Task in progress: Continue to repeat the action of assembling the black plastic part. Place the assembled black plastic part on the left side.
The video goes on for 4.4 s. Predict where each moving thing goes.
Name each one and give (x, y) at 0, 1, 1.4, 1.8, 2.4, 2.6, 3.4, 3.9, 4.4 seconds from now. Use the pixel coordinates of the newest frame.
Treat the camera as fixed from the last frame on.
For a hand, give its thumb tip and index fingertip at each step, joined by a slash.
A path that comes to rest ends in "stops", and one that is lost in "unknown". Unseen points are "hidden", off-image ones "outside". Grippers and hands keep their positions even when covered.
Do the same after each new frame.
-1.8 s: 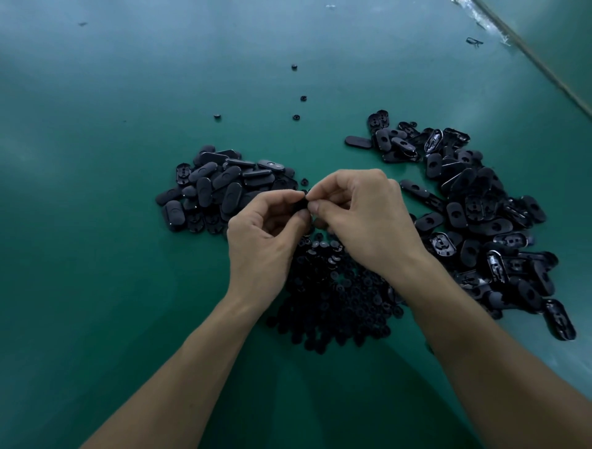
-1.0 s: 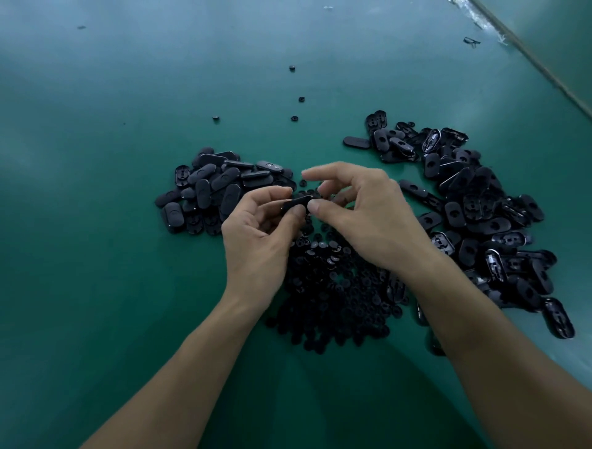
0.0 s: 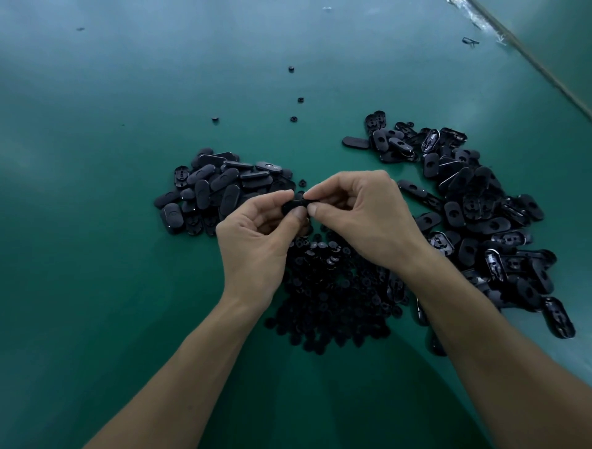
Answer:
black oval plastic shell: (296, 205) (236, 191) (232, 197) stops
black oval plastic shell: hidden (376, 201) (360, 186) (306, 204) (302, 206) (302, 203) (299, 201) (291, 204) (296, 207)
left hand: (302, 210)/(293, 195) (247, 198)/(232, 186) (263, 199)/(218, 159) (288, 193)/(294, 199) (290, 203)/(294, 193) (290, 199)/(290, 194) (309, 207)/(306, 184) (292, 197)/(292, 191) (293, 198)/(288, 196)
right hand: (312, 206)/(306, 198) (371, 200)/(363, 191) (349, 187)/(356, 182) (304, 206)/(304, 198) (306, 201)/(308, 206) (320, 191)/(312, 196) (313, 195)/(308, 179) (305, 228)/(309, 223) (301, 223)/(302, 216)

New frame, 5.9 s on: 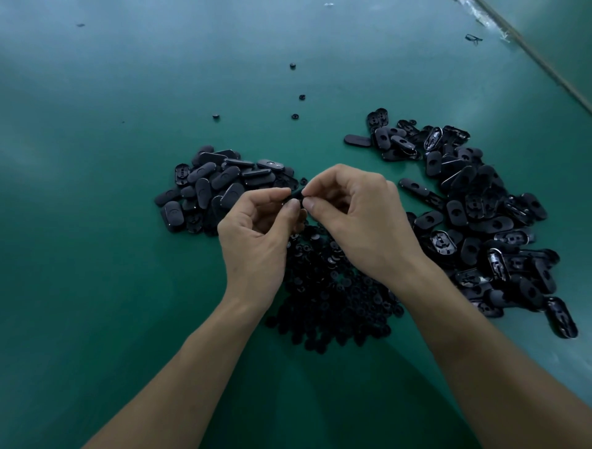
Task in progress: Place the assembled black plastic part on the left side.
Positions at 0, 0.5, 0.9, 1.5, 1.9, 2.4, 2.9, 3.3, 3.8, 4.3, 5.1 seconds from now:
left hand: (294, 203)/(290, 195) (301, 207)/(297, 198) (303, 210)/(302, 201) (306, 211)/(299, 198) (302, 208)/(298, 195) (300, 206)/(297, 193) (301, 206)/(295, 196) (301, 207)/(293, 193) (286, 200)/(286, 185) (285, 197)/(286, 181) (293, 200)/(295, 185)
right hand: (306, 199)/(302, 196) (311, 199)/(301, 199) (311, 200)/(315, 197) (313, 197)/(305, 200) (315, 199)/(311, 197) (312, 196)/(309, 192) (309, 196)/(303, 200) (307, 200)/(310, 199) (314, 198)/(331, 187) (312, 201)/(320, 193) (312, 197)/(323, 194)

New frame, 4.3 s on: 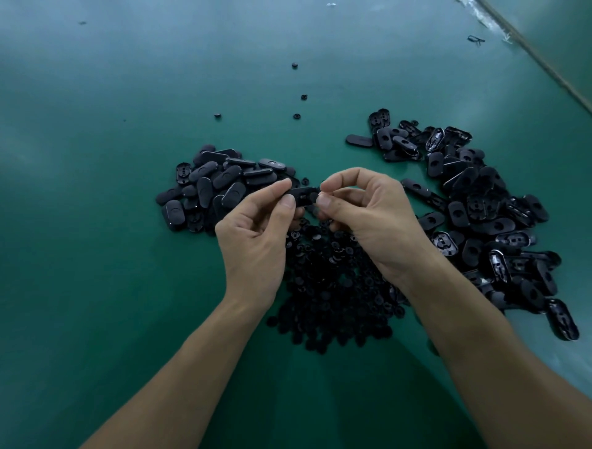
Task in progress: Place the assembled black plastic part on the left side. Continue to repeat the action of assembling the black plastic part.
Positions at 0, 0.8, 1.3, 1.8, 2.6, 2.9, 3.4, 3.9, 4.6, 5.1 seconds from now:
black oval plastic shell: (303, 195) (307, 197) (307, 198) (294, 204) (300, 200) (298, 201) (299, 203) (287, 198) (244, 185) (214, 175)
black oval plastic shell: (416, 188) (416, 188) (416, 188) (416, 188) (416, 188) (416, 188) (416, 188) (404, 182) (388, 174) (311, 206)
left hand: (287, 197)/(289, 180) (295, 200)/(297, 185) (299, 206)/(303, 192) (303, 207)/(296, 197) (298, 202)/(294, 188) (299, 203)/(295, 188) (305, 207)/(298, 190) (281, 199)/(280, 190) (267, 202)/(211, 164) (298, 199)/(300, 188)
right hand: (314, 201)/(322, 193) (314, 197)/(325, 194) (312, 201)/(324, 200) (306, 204)/(296, 202) (308, 206)/(308, 200) (311, 203)/(309, 198) (313, 204)/(312, 201) (356, 177)/(354, 160) (385, 176)/(383, 166) (311, 210)/(310, 196)

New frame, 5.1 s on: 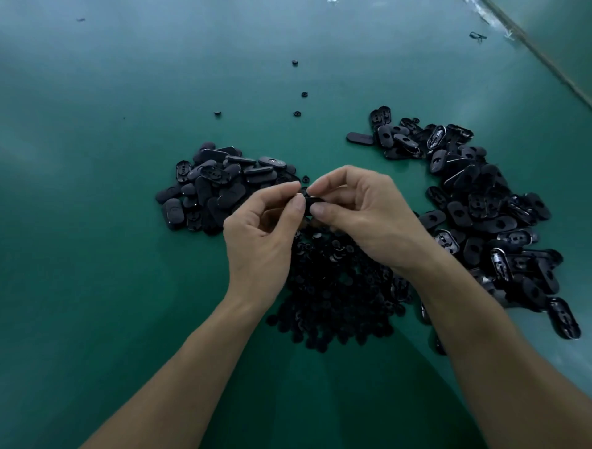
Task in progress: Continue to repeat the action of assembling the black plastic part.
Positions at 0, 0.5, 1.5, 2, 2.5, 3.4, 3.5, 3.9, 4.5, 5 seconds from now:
black oval plastic shell: (312, 204) (305, 199) (296, 198) (288, 190) (286, 188) (298, 195) (300, 196) (304, 199) (306, 195) (288, 205)
left hand: (299, 197)/(301, 186) (286, 193)/(292, 183) (281, 192)/(278, 183) (275, 192)/(274, 186) (275, 192)/(272, 184) (287, 200)/(289, 183) (289, 201)/(292, 184) (296, 202)/(300, 183) (304, 207)/(304, 184) (299, 204)/(300, 191)
right hand: (311, 208)/(310, 194) (318, 195)/(314, 193) (318, 211)/(318, 201) (321, 211)/(318, 201) (317, 212)/(319, 210) (316, 189)/(313, 179) (314, 192)/(316, 176) (313, 198)/(305, 189) (315, 194)/(325, 194) (303, 203)/(288, 201)

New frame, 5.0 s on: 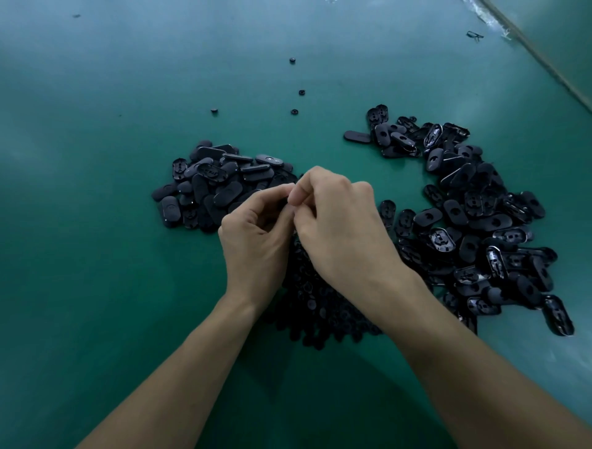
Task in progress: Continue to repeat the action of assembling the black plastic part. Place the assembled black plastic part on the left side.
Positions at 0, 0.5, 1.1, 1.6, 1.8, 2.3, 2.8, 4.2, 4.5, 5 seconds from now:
black oval plastic shell: (285, 203) (297, 200) (298, 200) (296, 203) (296, 200) (249, 177) (244, 192) (244, 192) hidden hidden
black oval plastic shell: (382, 134) (382, 134) (382, 134) (382, 134) (382, 134) (373, 138) (367, 140) (302, 194) (301, 195) (297, 196)
flat black oval plastic cover: (357, 136) (357, 136) (357, 136) (357, 136) (357, 136) (357, 136) (344, 147) stops
left hand: (295, 203)/(296, 190) (298, 204)/(299, 192) (301, 205)/(296, 189) (301, 204)/(296, 191) (295, 202)/(291, 190) (263, 191)/(238, 168) (271, 196)/(247, 162) (297, 193)/(296, 183) (288, 193)/(291, 188) (300, 197)/(294, 179)
right hand: (300, 201)/(285, 200) (308, 195)/(296, 187) (309, 203)/(305, 197) (311, 202)/(306, 197) (306, 191)/(302, 189) (375, 146)/(374, 135) (373, 148)/(367, 121) (308, 197)/(303, 184) (311, 197)/(311, 195) (322, 176)/(311, 164)

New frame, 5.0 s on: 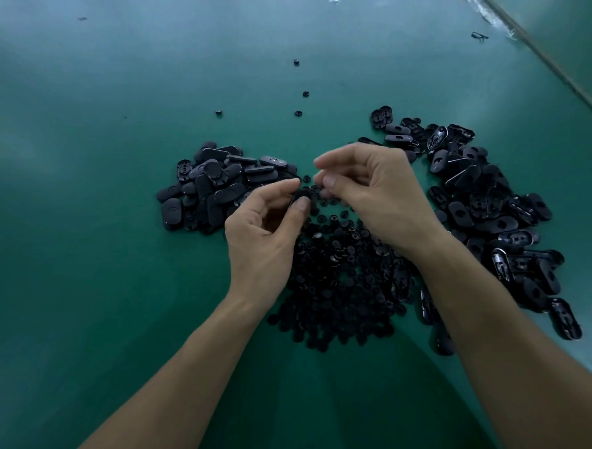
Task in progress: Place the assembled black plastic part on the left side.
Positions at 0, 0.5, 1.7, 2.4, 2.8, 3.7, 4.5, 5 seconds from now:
left hand: (305, 199)/(298, 180) (297, 196)/(287, 188) (287, 198)/(289, 187) (297, 203)/(298, 188) (297, 204)/(298, 189) (299, 202)/(294, 193) (302, 201)/(297, 188) (300, 201)/(295, 183)
right hand: (326, 178)/(315, 166) (313, 216)/(318, 217) (317, 184)/(314, 181) (312, 201)/(308, 192) (312, 196)/(305, 191) (313, 194)/(297, 190) (311, 196)/(310, 194) (310, 198)/(309, 196)

